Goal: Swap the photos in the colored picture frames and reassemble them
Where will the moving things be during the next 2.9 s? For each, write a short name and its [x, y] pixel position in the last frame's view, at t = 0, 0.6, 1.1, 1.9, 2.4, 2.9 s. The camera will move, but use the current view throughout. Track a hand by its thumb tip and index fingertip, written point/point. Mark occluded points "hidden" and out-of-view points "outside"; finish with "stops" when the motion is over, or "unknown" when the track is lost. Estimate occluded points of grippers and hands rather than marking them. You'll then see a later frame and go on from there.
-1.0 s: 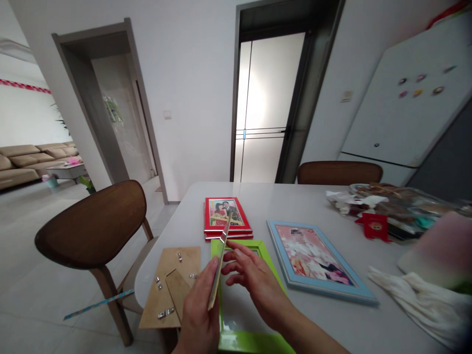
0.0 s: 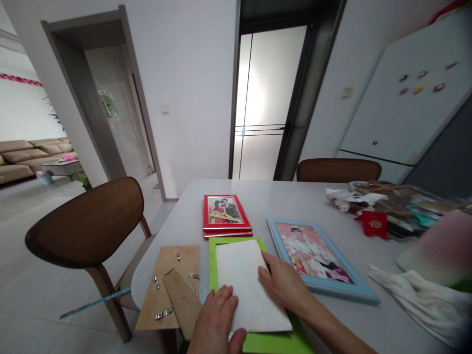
brown backing board with stand: [172, 286] [176, 283] [241, 283] stops
left hand: [235, 330]/[240, 299] [155, 318]/[169, 287] [229, 327]/[242, 297] outside/[243, 315] outside/[241, 320] outside/[238, 331]
right hand: [261, 267]/[255, 259] [188, 325]/[188, 289] [268, 325]/[255, 294] [267, 290]/[257, 272] [264, 294]/[254, 280] [259, 342]/[244, 325]

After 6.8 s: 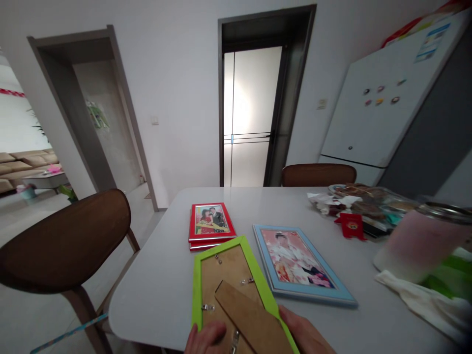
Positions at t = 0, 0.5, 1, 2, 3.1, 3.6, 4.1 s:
green picture frame: hidden hidden [254, 274] [292, 261] stops
photo of woman in pale gown: hidden hidden [254, 268] [293, 257] stops
red picture frame: [211, 220] [211, 220] [211, 220] [212, 221] [185, 288] [220, 305] [221, 302]
brown backing board with stand: hidden hidden hidden hidden [201, 289] [223, 302] [223, 298]

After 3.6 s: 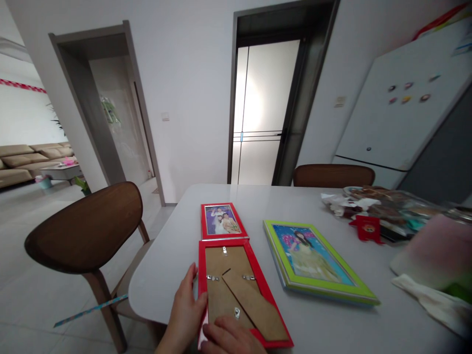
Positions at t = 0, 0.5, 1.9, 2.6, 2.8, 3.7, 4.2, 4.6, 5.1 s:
red picture frame: [239, 292] [237, 291] [225, 286] [225, 286] [225, 286] [237, 287] [244, 288] [247, 285] [243, 294]
brown backing board with stand: [238, 290] [236, 288] [226, 285] [226, 285] [224, 281] [159, 293] [157, 290] stops
photo of couple in red dress and dark suit: hidden hidden hidden hidden hidden [228, 276] [243, 284] [215, 257] [200, 286]
left hand: [205, 290]/[197, 264] [205, 294]/[200, 268] [203, 295]/[202, 269] [203, 296]/[201, 269] [203, 298]/[202, 269] [147, 291]/[151, 276] [249, 330]/[237, 277] [216, 291]/[214, 259] [171, 313]/[168, 290]
right hand: [210, 342]/[200, 342] [256, 276]/[248, 276] [233, 310]/[224, 313] [227, 260]/[223, 250] [231, 285]/[227, 271] unknown

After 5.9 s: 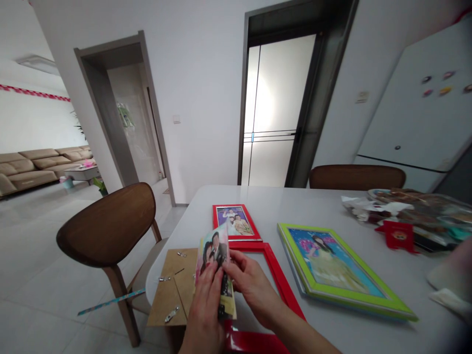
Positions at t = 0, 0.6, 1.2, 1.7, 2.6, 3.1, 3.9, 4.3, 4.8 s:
brown backing board with stand: [175, 286] [175, 286] [175, 286] [186, 277] [256, 287] [256, 287] [251, 281] stops
photo of couple in red dress and dark suit: [216, 268] [268, 290] [257, 291] [260, 291] hidden hidden hidden hidden hidden
left hand: [217, 307]/[222, 272] [231, 305]/[224, 276] [210, 342]/[217, 294] [164, 313]/[175, 291] outside/[250, 316] outside/[246, 332] outside/[246, 334] outside/[245, 333] outside/[244, 334]
right hand: [224, 260]/[218, 253] [277, 273]/[264, 256] [268, 270]/[267, 261] [196, 324]/[200, 276] [292, 339]/[276, 298] [276, 281]/[269, 281] [263, 320]/[255, 324] [255, 319]/[249, 324] [264, 330]/[254, 336]

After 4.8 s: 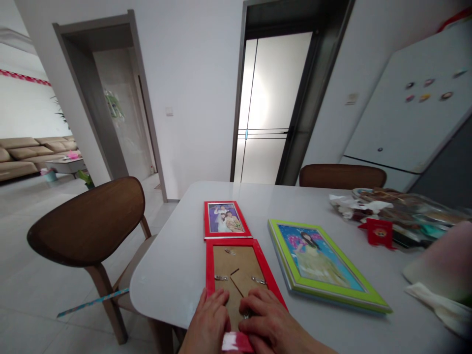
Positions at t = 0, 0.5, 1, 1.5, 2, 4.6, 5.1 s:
red picture frame: [242, 290] [242, 290] [242, 290] [280, 275] [327, 256] stops
red picture frame with purple wedding photo: [226, 219] [226, 219] [226, 219] [226, 219] [226, 219] hidden [222, 279]
left hand: outside/[231, 333] [225, 323]/[230, 327] [226, 325]/[228, 329] unknown
right hand: [252, 330]/[241, 336] [219, 274]/[218, 282] [230, 247]/[232, 250] [269, 245]/[264, 246] [322, 248]/[306, 243] [269, 295]/[263, 270] [234, 330]/[229, 287]

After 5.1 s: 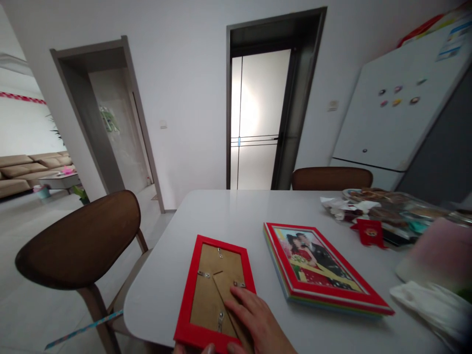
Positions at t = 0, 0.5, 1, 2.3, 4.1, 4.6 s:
red picture frame with purple wedding photo: [218, 293] [228, 299] stops
right hand: [232, 349]/[225, 302] [251, 338]/[231, 320] [235, 319]/[224, 313] [215, 276]/[212, 278] unknown

